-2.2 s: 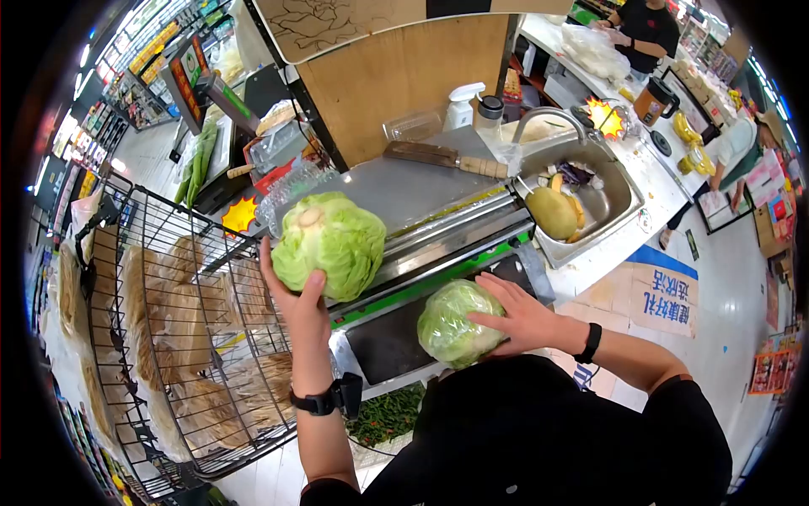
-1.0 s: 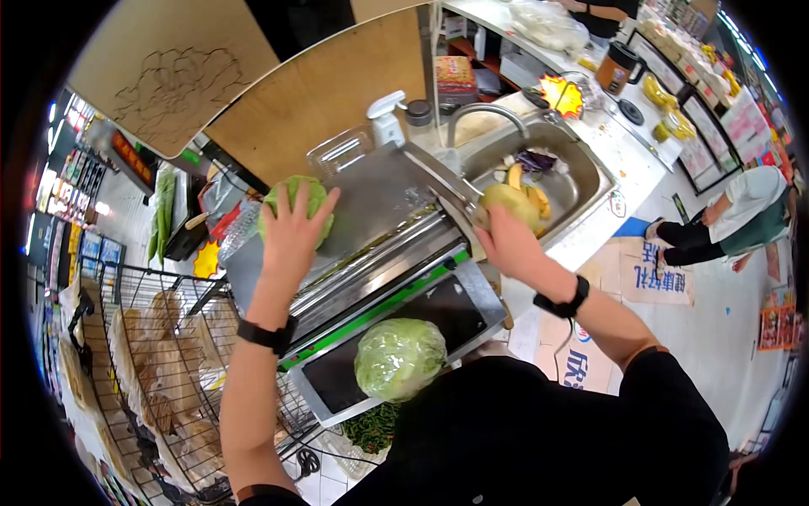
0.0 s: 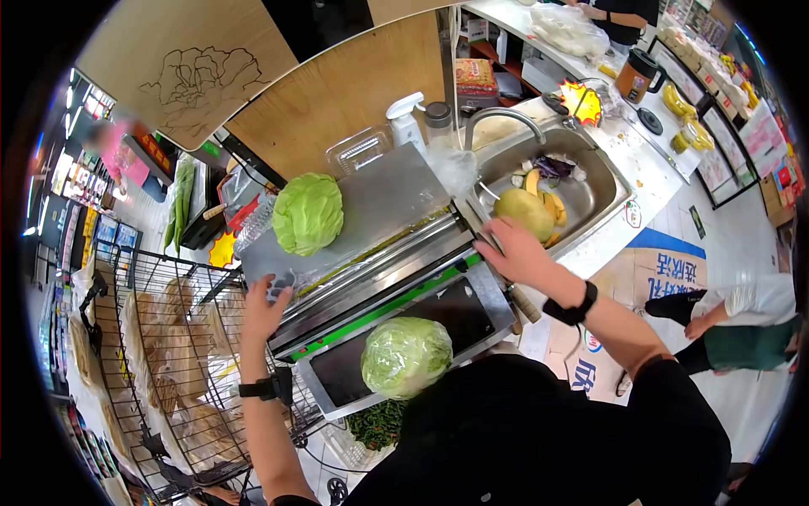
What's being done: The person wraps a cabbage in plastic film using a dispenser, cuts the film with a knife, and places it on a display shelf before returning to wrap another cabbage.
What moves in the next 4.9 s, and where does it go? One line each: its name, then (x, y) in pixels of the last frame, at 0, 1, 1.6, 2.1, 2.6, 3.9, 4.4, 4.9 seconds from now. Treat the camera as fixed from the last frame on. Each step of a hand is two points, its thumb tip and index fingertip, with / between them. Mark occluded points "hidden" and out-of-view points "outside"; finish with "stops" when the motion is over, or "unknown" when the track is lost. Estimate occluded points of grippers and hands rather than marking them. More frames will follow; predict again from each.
sheet of clear plastic film: (373, 256) (349, 256) (342, 268) (244, 197) (245, 200) (319, 233) (312, 230) (317, 235)
left hand: (284, 289)/(274, 279) (283, 294)/(282, 291) (266, 313)/(268, 312) (126, 251)/(130, 248) (146, 273)/(148, 267) (305, 240)/(290, 195) (309, 215)/(299, 184) (288, 191)/(311, 208)
right hand: (479, 248)/(486, 235) (419, 200)/(420, 194) (428, 210)/(425, 210) (371, 45)/(365, 40) (374, 56)/(355, 62) (308, 186)/(310, 204) (333, 241)/(294, 189) (310, 230)/(301, 190)

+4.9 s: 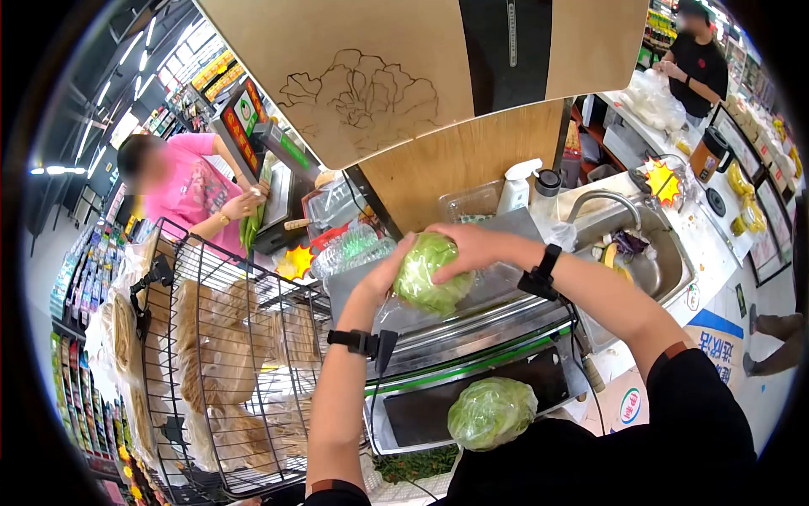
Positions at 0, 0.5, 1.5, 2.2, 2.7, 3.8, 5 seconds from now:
green cabbage with pale stem: (432, 273) (432, 252) (433, 274) (440, 278) (436, 271) (446, 255) (442, 255)
cleaver with wooden handle: (589, 366) (589, 366) (589, 366) (589, 366) (589, 366) (589, 366) (524, 339)
sheet of clear plastic film: (436, 286) (443, 275) (439, 289) (444, 285) (437, 283) (478, 271) (461, 275)
left hand: (414, 235)/(427, 255) (439, 284)/(415, 222) (425, 258)/(415, 244) (417, 259)/(416, 265) (435, 302)/(417, 249) (454, 259)/(438, 219) (458, 261)/(426, 229)
right hand: (437, 283)/(426, 237) (414, 237)/(425, 238) (458, 306)/(437, 239) (430, 238)/(433, 251) (458, 307)/(431, 242) (603, 284)/(611, 287) (557, 353)/(570, 337)

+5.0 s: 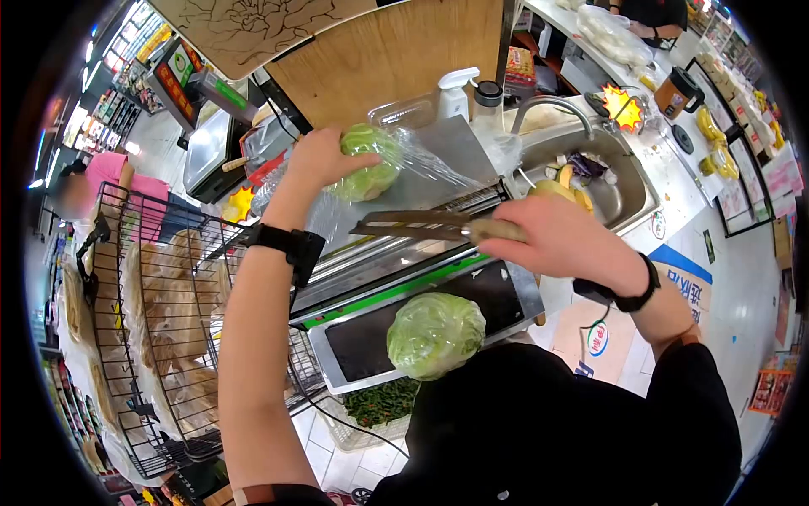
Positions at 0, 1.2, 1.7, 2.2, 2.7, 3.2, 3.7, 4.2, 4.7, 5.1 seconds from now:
green cabbage with pale stem: (364, 162) (362, 159) (363, 160) (365, 158) (365, 156) (366, 155) (364, 156) (354, 154) (302, 197) (325, 254)
cleaver with wooden handle: (440, 228) (434, 218) (358, 223) (314, 224) (418, 198) (499, 152) (532, 140) (497, 160) (419, 169) (430, 166)
sheet of clear plastic film: (386, 181) (379, 174) (386, 173) (387, 169) (382, 161) (384, 160) (378, 157) (367, 150) (307, 187) (328, 248)
left hand: (379, 163)/(346, 137) (375, 155)/(345, 133) (373, 158)/(347, 127) (372, 156)/(348, 126) (376, 149)/(352, 126) (379, 147)/(352, 124) (373, 154)/(350, 125) (359, 171)/(332, 120) (280, 209)/(254, 180) (335, 299)/(249, 224)
right hand: (489, 250)/(506, 234) (476, 236)/(493, 218) (379, 237)/(401, 226) (331, 240)/(349, 237) (439, 214)/(462, 209) (524, 163)/(546, 156) (557, 168)/(578, 170) (526, 190)/(541, 180) (463, 178)/(466, 158) (353, 186)/(376, 150)

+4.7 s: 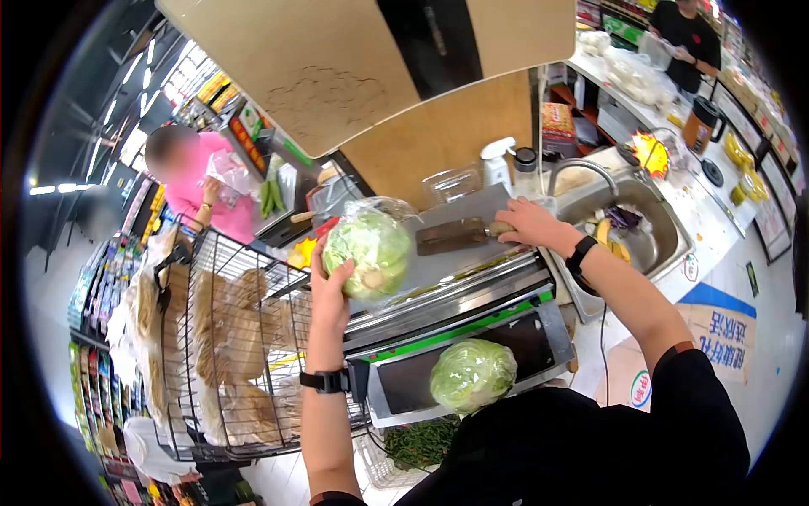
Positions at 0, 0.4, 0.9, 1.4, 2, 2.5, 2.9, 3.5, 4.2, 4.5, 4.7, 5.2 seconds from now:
green cabbage with pale stem: (368, 254) (386, 296) (441, 318) (466, 325) (515, 327) (541, 340) (681, 402) hidden hidden hidden hidden hidden
film-wrapped green cabbage: (473, 376) (473, 376) (473, 376) (473, 376) (473, 376) (471, 373) (591, 369) hidden hidden hidden hidden hidden
sheet of clear plastic film: (372, 247) (388, 292) (441, 318) (466, 325) (515, 327) (541, 340) (681, 402) hidden hidden hidden hidden hidden
left hand: (350, 262)/(329, 237) (390, 328)/(331, 271) (374, 284)/(407, 280) (421, 313)/(417, 271) (365, 424)/(366, 329) (477, 408)/(432, 359) (559, 401)/(581, 338) unknown
right hand: (501, 240)/(504, 223) (407, 253)/(421, 229) (443, 271)/(425, 266) (489, 305)/(475, 272) (536, 279)/(505, 290) (560, 320)/(536, 319) (688, 385)/(676, 367) unknown

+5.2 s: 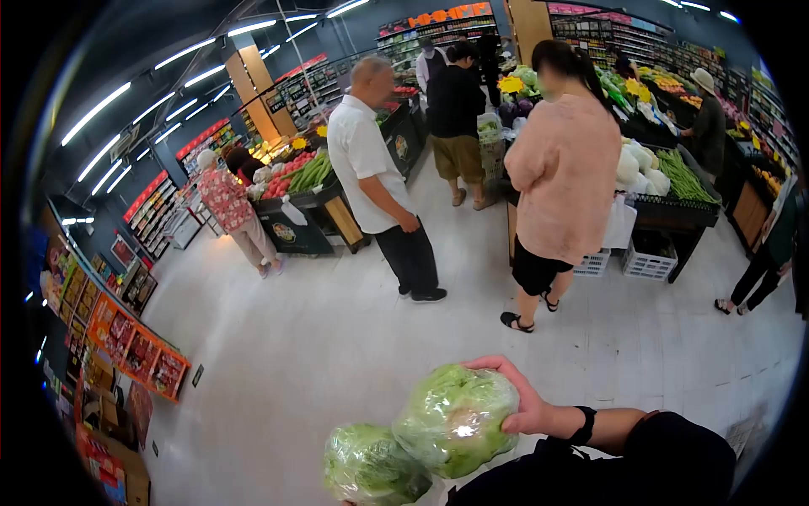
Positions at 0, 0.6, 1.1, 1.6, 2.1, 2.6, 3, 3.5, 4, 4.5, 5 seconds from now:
green cabbage with pale stem: (458, 419) (356, 238) (324, 172) (336, 146) (375, 115) (384, 98) (400, 85) (423, 71) (445, 67) (462, 67) (486, 68)
film-wrapped green cabbage: (373, 466) (317, 281) (296, 208) (314, 162) (356, 121) (370, 109) (392, 94) hidden hidden hidden (488, 67)
sheet of clear plastic film: (458, 419) (356, 238) (324, 172) (336, 146) (375, 115) (384, 98) (400, 85) (423, 71) (445, 67) (462, 67) (486, 68)
left hand: (340, 497)/(346, 467) (285, 276)/(304, 277) (278, 198)/(286, 207) (302, 159)/(309, 162) (346, 118)/(352, 121) (362, 104)/(367, 109) (383, 90)/(392, 93) unknown
right hand: (497, 429)/(469, 366) (363, 224)/(371, 215) (330, 157)/(331, 161) (334, 139)/(345, 137) (370, 107)/(383, 108) (381, 94)/(391, 92) (393, 82)/(405, 78) (418, 71)/(429, 68) (439, 66)/(450, 66) (456, 62)/(467, 65) (480, 62)/(489, 67)

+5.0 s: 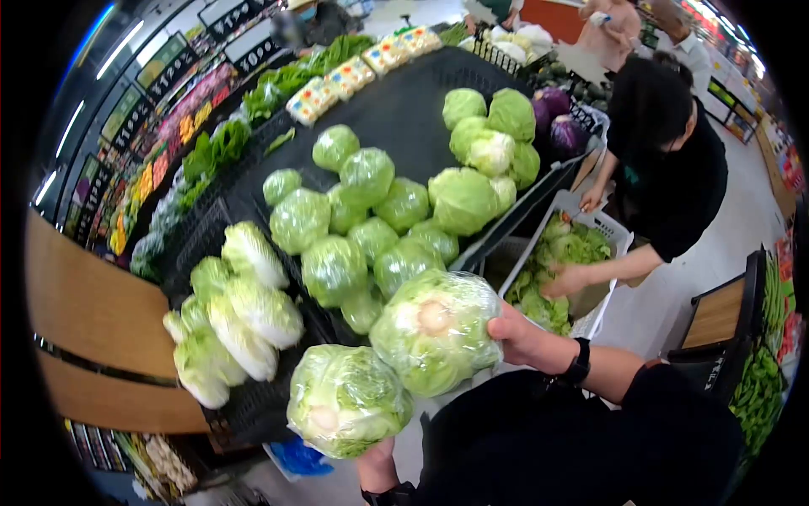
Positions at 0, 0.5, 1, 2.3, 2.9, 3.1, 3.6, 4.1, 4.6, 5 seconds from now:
green cabbage with pale stem: (437, 331) (471, 250) (462, 137) (449, 108) (394, 137) stops
film-wrapped green cabbage: (348, 400) (352, 267) (362, 115) (417, 148) (402, 148) (402, 148) (410, 151) (422, 156) stops
sheet of clear plastic film: (437, 331) (471, 250) (462, 137) (449, 108) (394, 137) stops
left hand: (323, 418)/(345, 376) (292, 294)/(339, 256) (359, 123)/(331, 110) (395, 157)/(416, 143) (321, 174)/(310, 147) (301, 224)/(283, 209) (317, 242)/(306, 222) (356, 215)/(348, 189) (455, 214)/(430, 188) (473, 212)/(438, 180)
right hand: (490, 329)/(446, 288) (495, 218)/(469, 208) (457, 109)/(471, 90) (437, 81)/(459, 66) (376, 144)/(362, 122) (382, 124)/(397, 105) (405, 162)/(407, 136) (417, 98)/(414, 85) (488, 185)/(499, 193) (483, 176)/(489, 191)

